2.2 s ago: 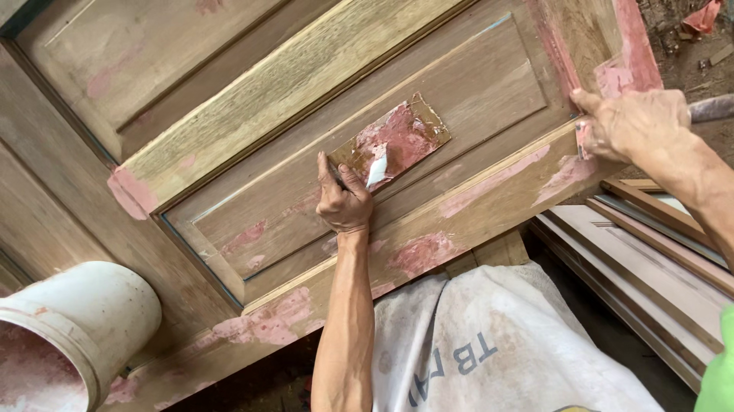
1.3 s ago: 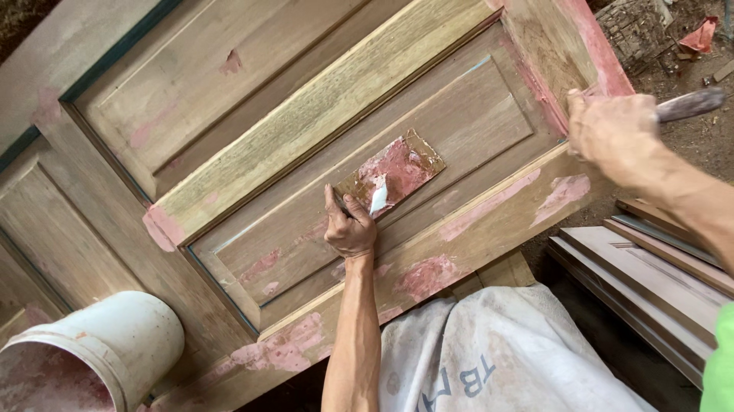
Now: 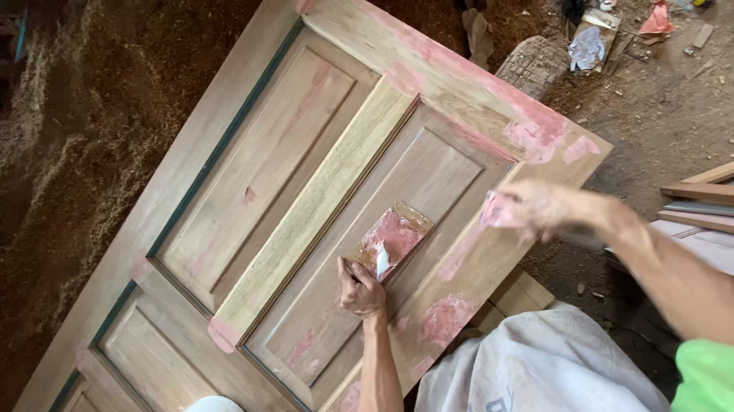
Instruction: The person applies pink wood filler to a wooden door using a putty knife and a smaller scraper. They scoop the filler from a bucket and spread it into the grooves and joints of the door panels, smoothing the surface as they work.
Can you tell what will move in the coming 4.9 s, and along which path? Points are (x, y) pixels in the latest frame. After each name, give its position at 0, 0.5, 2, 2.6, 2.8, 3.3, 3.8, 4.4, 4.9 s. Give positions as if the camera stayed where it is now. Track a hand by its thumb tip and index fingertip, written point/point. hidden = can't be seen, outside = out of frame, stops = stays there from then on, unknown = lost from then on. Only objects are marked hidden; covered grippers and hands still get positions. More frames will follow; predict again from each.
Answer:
filler-smeared mixing board: (389, 241) (402, 237) (401, 231) (401, 230) (402, 230) (403, 228) (403, 222) (403, 220) (405, 225)
putty knife: (510, 211) (431, 254) (515, 95) (533, 110) (525, 118) (577, 135) (576, 83) (583, 76) (511, 101)
left hand: (354, 264)/(338, 259) (368, 256)/(352, 247) (370, 250)/(351, 243) stops
right hand: (500, 217)/(497, 208) (439, 263)/(423, 256) (544, 102)/(507, 94) (532, 97)/(513, 82) (511, 115)/(475, 95) (540, 144)/(530, 126) (534, 111)/(498, 91) (541, 102)/(504, 86) (505, 92)/(486, 72)

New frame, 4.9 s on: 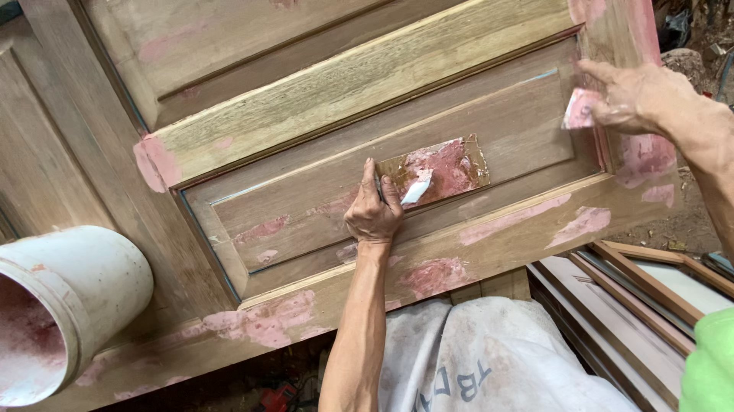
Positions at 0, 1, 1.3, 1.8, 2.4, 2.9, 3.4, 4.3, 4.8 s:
filler-smeared mixing board: (434, 173) (431, 172) (434, 172) (418, 166) (391, 218) (239, 326) (174, 342) outside outside
putty knife: (596, 110) (610, 90) (614, 84) (588, 134) (467, 190) (283, 317) outside (48, 368) (38, 341)
left hand: (385, 175)/(368, 156) (386, 175)/(368, 156) (389, 179)/(370, 159) (373, 166)/(353, 147) (343, 237)/(342, 231) (216, 364)/(227, 341) (158, 390)/(168, 359) outside outside
right hand: (603, 98)/(597, 63) (631, 108)/(624, 95) (610, 102)/(602, 86) (587, 134)/(589, 121) (441, 193)/(448, 185) (290, 324)/(299, 314) (213, 411)/outside (63, 374)/(43, 371) (55, 345)/(26, 339)

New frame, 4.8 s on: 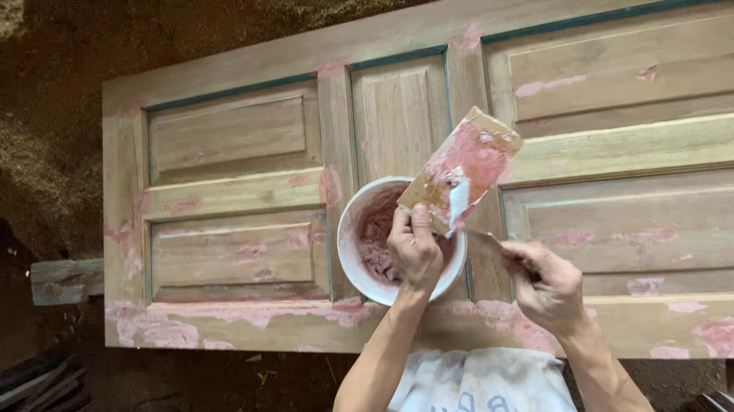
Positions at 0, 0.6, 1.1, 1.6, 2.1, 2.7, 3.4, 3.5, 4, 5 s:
filler-smeared mixing board: (461, 172) (334, 173) (330, 186) (334, 187) (332, 205) (336, 200) (353, 173) (349, 169) (284, 225) (323, 347)
putty knife: (505, 252) (500, 84) (487, 74) (534, 45) (459, 70) (512, 77) (495, 92) (495, 129) (507, 199) hidden
left hand: (418, 205)/(427, 202) (312, 210)/(320, 204) (310, 214)/(309, 207) (309, 213)/(308, 206) (314, 204)/(313, 198) (311, 210)/(309, 203) (325, 206)/(330, 197) (321, 203)/(327, 193) (282, 271)/(285, 260) (328, 393)/(327, 379)
right hand: (507, 261)/(508, 245) (496, 82)/(505, 69) (483, 68)/(495, 59) (531, 43)/(531, 34) (464, 57)/(473, 46) (518, 67)/(515, 58) (489, 73)/(479, 63) (492, 116)/(481, 103) (508, 194)/(512, 177) unknown

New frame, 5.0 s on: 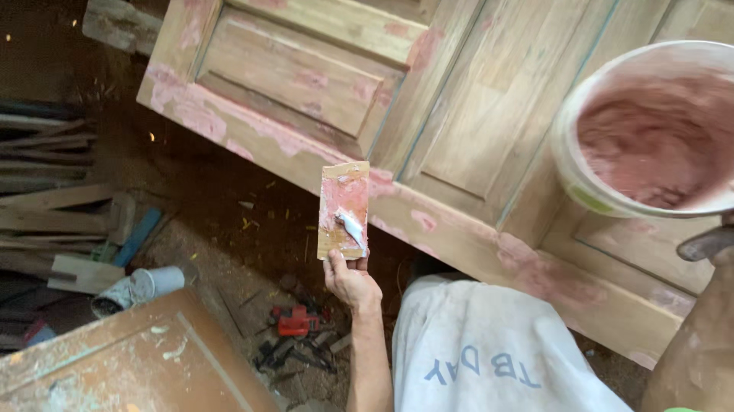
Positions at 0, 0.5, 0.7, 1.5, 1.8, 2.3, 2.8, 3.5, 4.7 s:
filler-smeared mixing board: (344, 211) (360, 197) (355, 169) (358, 126) (343, 111) (342, 119) (339, 119) (336, 114) (323, 138)
putty knife: hidden hidden (536, 210) (359, 154) (446, 145) (461, 136) (456, 134) (450, 77) (418, 161)
left hand: (331, 250)/(333, 240) (342, 239)/(348, 228) (331, 204)/(340, 196) (321, 139)/(333, 147) (304, 128)/(316, 133) (306, 136)/(319, 140) (303, 134)/(316, 136) (303, 133)/(316, 133) (294, 160)/(309, 159)

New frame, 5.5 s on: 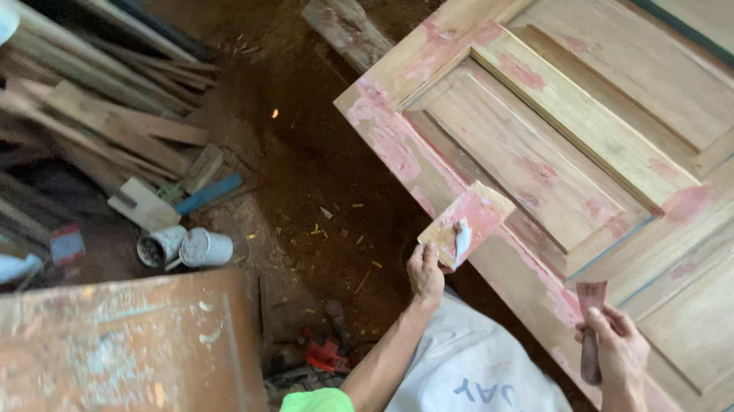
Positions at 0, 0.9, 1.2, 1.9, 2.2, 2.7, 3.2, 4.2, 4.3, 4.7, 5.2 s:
filler-smeared mixing board: (466, 225) (469, 147) (509, 168) (526, 181) (532, 177) (529, 182) (526, 183) (533, 173) (535, 171) (530, 173) (521, 179)
putty knife: (592, 328) (585, 238) (530, 240) (514, 184) (568, 203) (631, 217) (621, 221) (587, 103) (588, 85) outside outside
left hand: (427, 242)/(438, 240) (430, 142)/(439, 148) (470, 152)/(471, 165) (492, 157)/(485, 166) (496, 153)/(488, 163) (493, 158)/(484, 169) (493, 158)/(486, 168) (503, 152)/(496, 151) (504, 153)/(495, 152) (504, 159)/(493, 158) (502, 171)/(493, 169)
right hand: (589, 309)/(592, 303) (579, 232)/(581, 230) (535, 226)/(538, 222) (506, 199)/(509, 183) (559, 213)/(564, 207) (614, 225)/(620, 216) (617, 218)/(623, 208) (583, 90)/(576, 88) (582, 78)/(582, 75) outside outside

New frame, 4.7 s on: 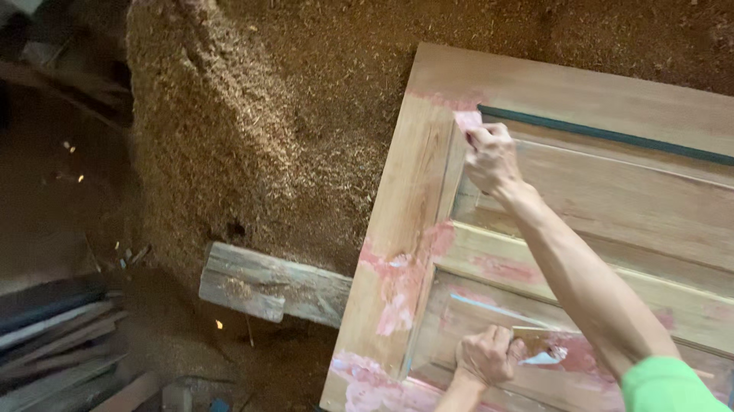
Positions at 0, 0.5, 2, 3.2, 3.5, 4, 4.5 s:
filler-smeared mixing board: (559, 350) (548, 352) (569, 339) (545, 339) (519, 342) (514, 329) (593, 382)
putty knife: (473, 130) (454, 131) (496, 72) (444, 55) (429, 160) (557, 402) outside
left hand: (521, 342)/(506, 339) (522, 347)/(509, 343) (524, 337)/(510, 335) (512, 335)/(498, 335) (504, 346)/(491, 347) (473, 321)/(468, 332) (542, 395)/(550, 387)
right hand: (467, 140)/(465, 132) (448, 120)/(446, 121) (489, 95)/(469, 97) (434, 73)/(432, 73) (418, 154)/(421, 152) (541, 381)/(540, 357) outside

